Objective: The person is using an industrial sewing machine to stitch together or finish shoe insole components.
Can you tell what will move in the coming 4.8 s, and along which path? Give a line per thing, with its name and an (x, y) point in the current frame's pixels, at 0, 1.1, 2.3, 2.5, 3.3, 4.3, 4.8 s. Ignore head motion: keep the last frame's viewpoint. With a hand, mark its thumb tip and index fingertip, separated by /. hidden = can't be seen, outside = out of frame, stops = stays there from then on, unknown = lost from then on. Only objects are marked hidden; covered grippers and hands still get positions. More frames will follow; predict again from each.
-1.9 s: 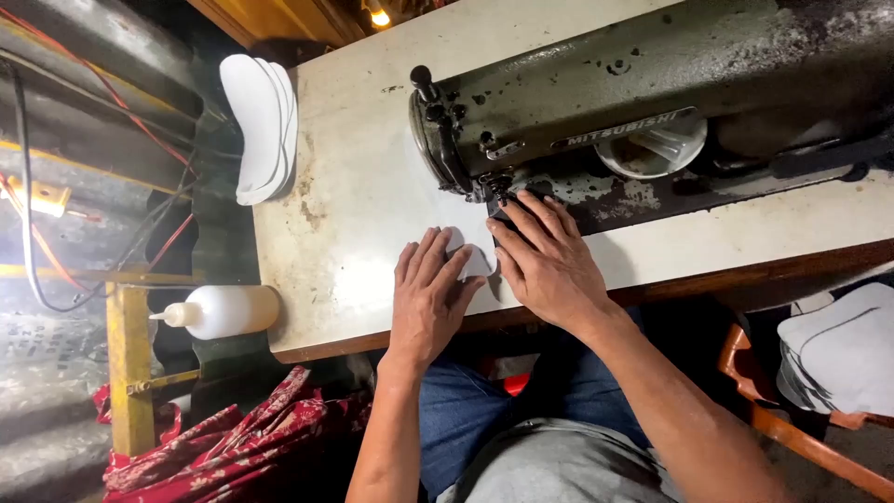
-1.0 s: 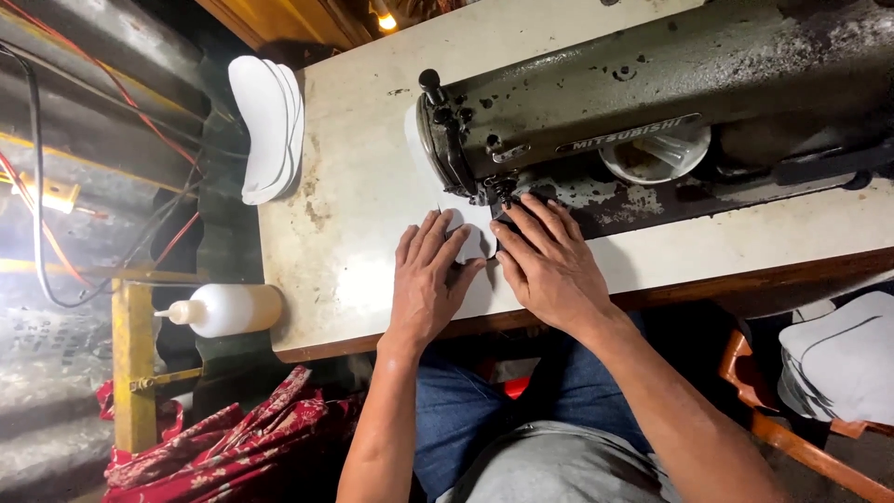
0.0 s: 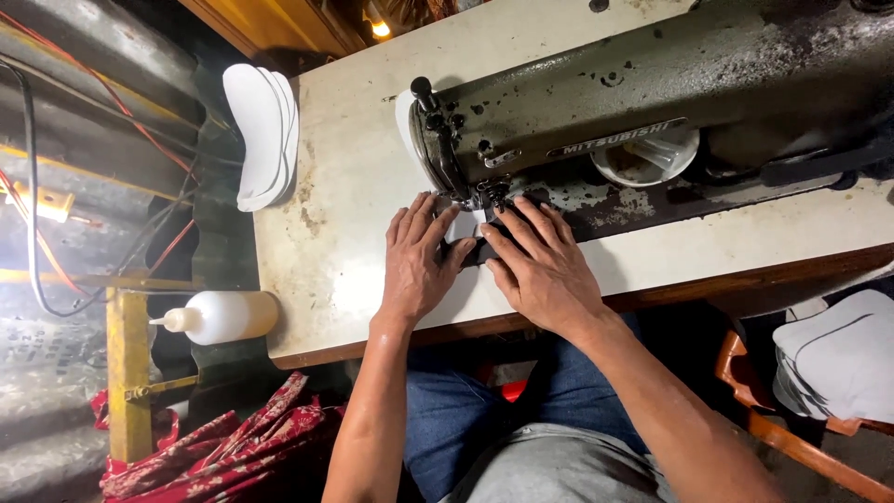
white fabric insole: (458, 217) (400, 169) (416, 256) (442, 254) (482, 266) (475, 248) (473, 232)
left hand: (475, 241)/(457, 207) (466, 233)/(458, 203) (474, 265)/(453, 231) (473, 286)/(452, 253) (535, 345)/(511, 296) (517, 328)/(480, 265) (510, 314)/(475, 250)
right hand: (487, 262)/(484, 232) (483, 267)/(480, 232) (485, 267)/(482, 233) (486, 267)/(484, 232) (504, 256)/(495, 228) (494, 259)/(495, 231) (508, 254)/(495, 231)

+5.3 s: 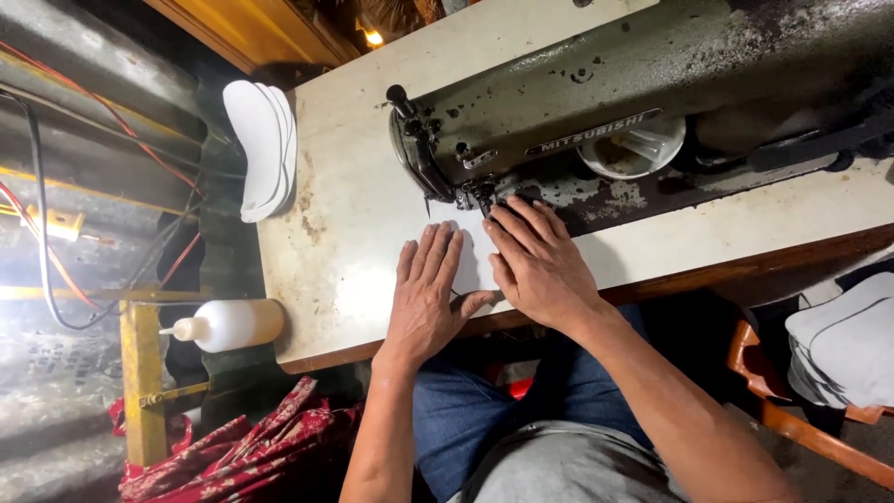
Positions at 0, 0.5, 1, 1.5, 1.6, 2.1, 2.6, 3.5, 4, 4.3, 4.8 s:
white fabric insole: (462, 222) (465, 223) (463, 222) (460, 220) (460, 219) (454, 220) (453, 218) (392, 186) (393, 230) (399, 252) (440, 255)
left hand: (498, 297)/(461, 233) (492, 285)/(451, 224) (482, 274)/(452, 227) (474, 263)/(446, 212) (473, 261)/(445, 209) (463, 248)/(443, 209) (456, 246)/(449, 211) (460, 253)/(450, 221) (469, 260)/(460, 235) (468, 264)/(464, 237) (458, 305)/(447, 268)
right hand: (489, 256)/(484, 227) (485, 263)/(487, 224) (484, 272)/(487, 225) (478, 267)/(484, 225) (477, 267)/(481, 228) (474, 272)/(471, 241) (474, 276)/(472, 235) (473, 278)/(474, 229) (481, 278)/(476, 230) (486, 268)/(478, 233) (488, 267)/(482, 227)

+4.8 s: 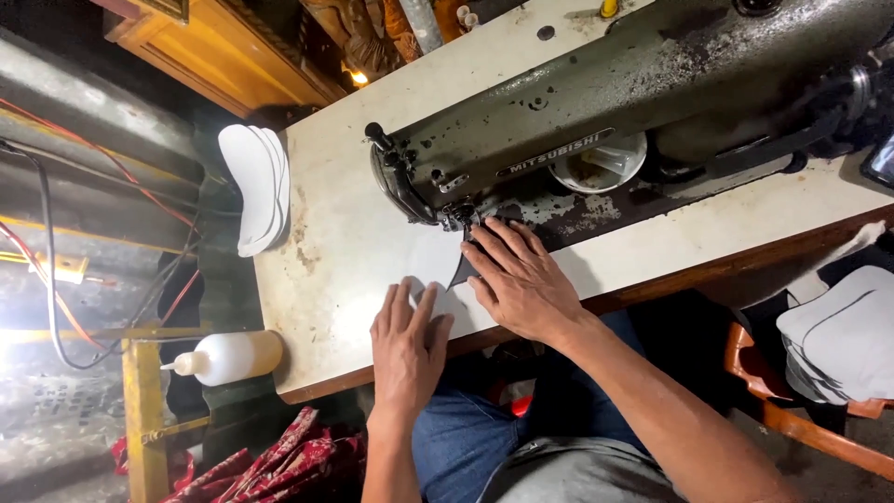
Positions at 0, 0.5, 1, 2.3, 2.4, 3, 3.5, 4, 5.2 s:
white fabric insole: (426, 272) (449, 287) (455, 275) (451, 250) (445, 250) (431, 245) (417, 236) (405, 229) (400, 202)
white fabric insole: (848, 340) (848, 340) (848, 340) (848, 340) (858, 341) (875, 349) (739, 367) outside (352, 369)
left hand: (447, 320)/(434, 285) (485, 366)/(465, 331) (479, 354)/(461, 319) (476, 322)/(452, 284) (475, 322)/(449, 285) (462, 311)/(442, 278) (455, 304)/(436, 276) (445, 304)/(438, 281) (443, 292)/(442, 256)
right hand: (472, 281)/(464, 244) (486, 272)/(473, 250) (481, 274)/(475, 252) (794, 360)/(817, 375) (788, 363)/(812, 380) (871, 362)/(867, 374) (815, 354)/(818, 335) (661, 497)/(651, 444) (489, 319)/(464, 306)

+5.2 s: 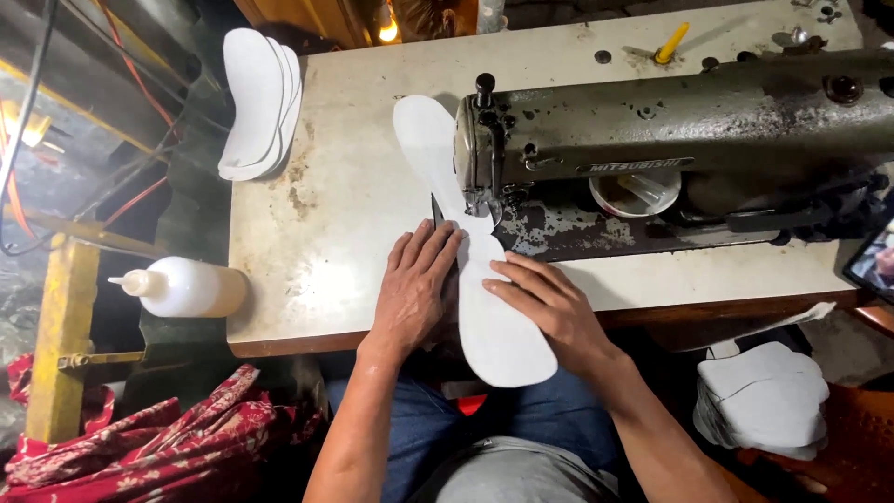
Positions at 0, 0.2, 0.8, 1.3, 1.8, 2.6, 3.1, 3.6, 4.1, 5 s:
white fabric insole: (439, 168) (439, 161) (454, 135) (451, 132) (441, 139) (440, 127) (439, 136) (366, 162) (366, 162) (339, 169)
white fabric insole: (496, 314) (508, 312) (492, 300) (486, 289) (482, 284) (483, 285) (482, 278) (482, 271) (483, 263) (482, 250)
left hand: (453, 271)/(461, 235) (461, 268)/(461, 229) (465, 239)/(457, 209) (459, 233)/(456, 204) (458, 229)/(456, 201) (461, 224)/(449, 196) (436, 217)/(407, 203) (425, 221)/(421, 199) (449, 268)/(445, 239) (334, 215)/(327, 205)
right hand: (510, 307)/(488, 289) (519, 304)/(497, 288) (509, 290)/(485, 277) (502, 283)/(480, 266) (502, 279)/(482, 263) (508, 273)/(482, 252) (507, 268)/(490, 253) stops

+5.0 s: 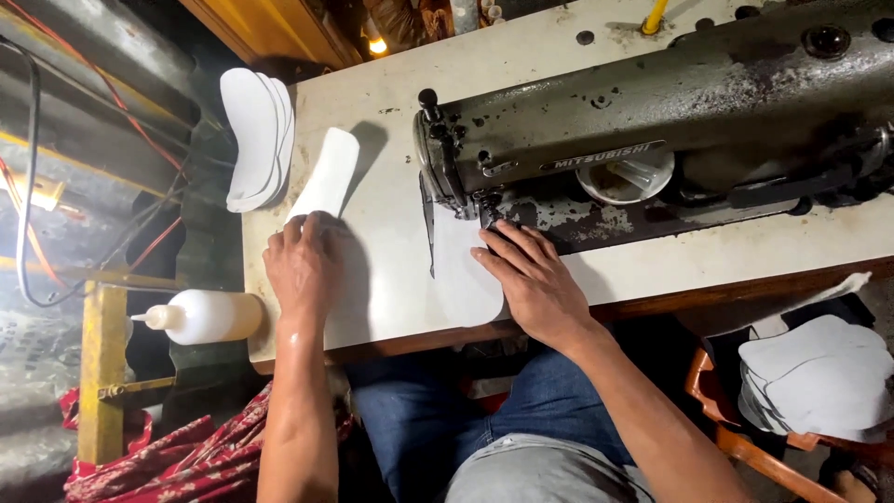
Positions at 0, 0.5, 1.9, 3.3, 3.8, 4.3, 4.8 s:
white fabric insole: (321, 193) (265, 164) (303, 164) stops
white fabric insole: (462, 256) (461, 250) (456, 237) (456, 231) stops
left hand: (329, 234)/(322, 225) (255, 214)/(255, 216) (483, 299)/(453, 247) (475, 273)/(440, 223) (476, 264)/(441, 216) (473, 255)/(442, 208) (472, 249)/(440, 205)
right hand: (500, 273)/(480, 257) (500, 275)/(479, 259) (494, 269)/(479, 253) (476, 271)/(483, 238) (475, 272)/(482, 235) (475, 275)/(481, 235) (467, 277)/(482, 231)

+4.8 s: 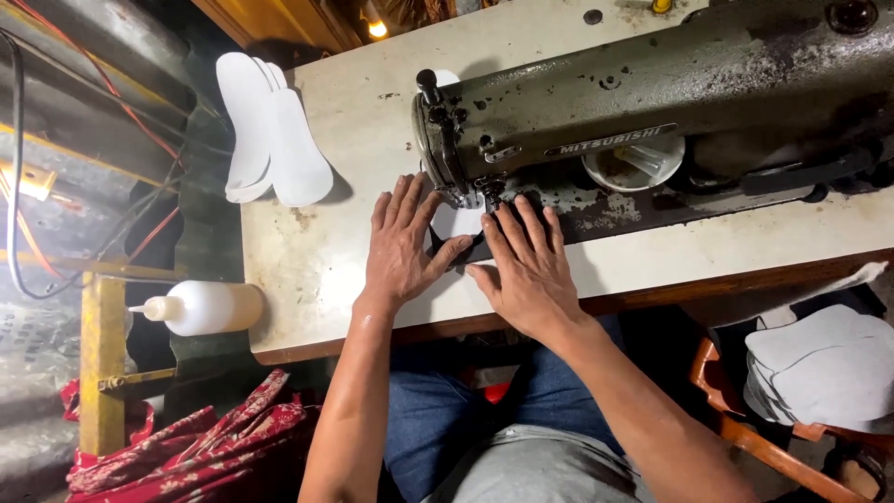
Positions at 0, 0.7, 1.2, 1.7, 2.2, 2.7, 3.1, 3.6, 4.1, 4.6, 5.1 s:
white fabric insole: (453, 217) (446, 208) (404, 161) (395, 192) (391, 220) (419, 245) (435, 257) (444, 264) (450, 265) (456, 260) (459, 249)
left hand: (473, 239)/(440, 194) (472, 234)/(443, 196) (460, 237)/(435, 198) (460, 248)/(435, 214) (459, 267)/(428, 234) (456, 293)/(419, 261) (462, 321)/(427, 288) (454, 331)/(439, 304) (470, 340)/(446, 311) (471, 338)/(457, 316) (468, 322)/(460, 307)
right hand: (468, 268)/(484, 221) (465, 270)/(482, 220) (464, 270)/(479, 219) (464, 269)/(477, 220) (464, 269)/(475, 221) (465, 271)/(477, 222) (466, 271)/(478, 223) (473, 268)/(480, 224) (482, 263)/(481, 230) (488, 259)/(482, 231) (489, 258)/(482, 231)

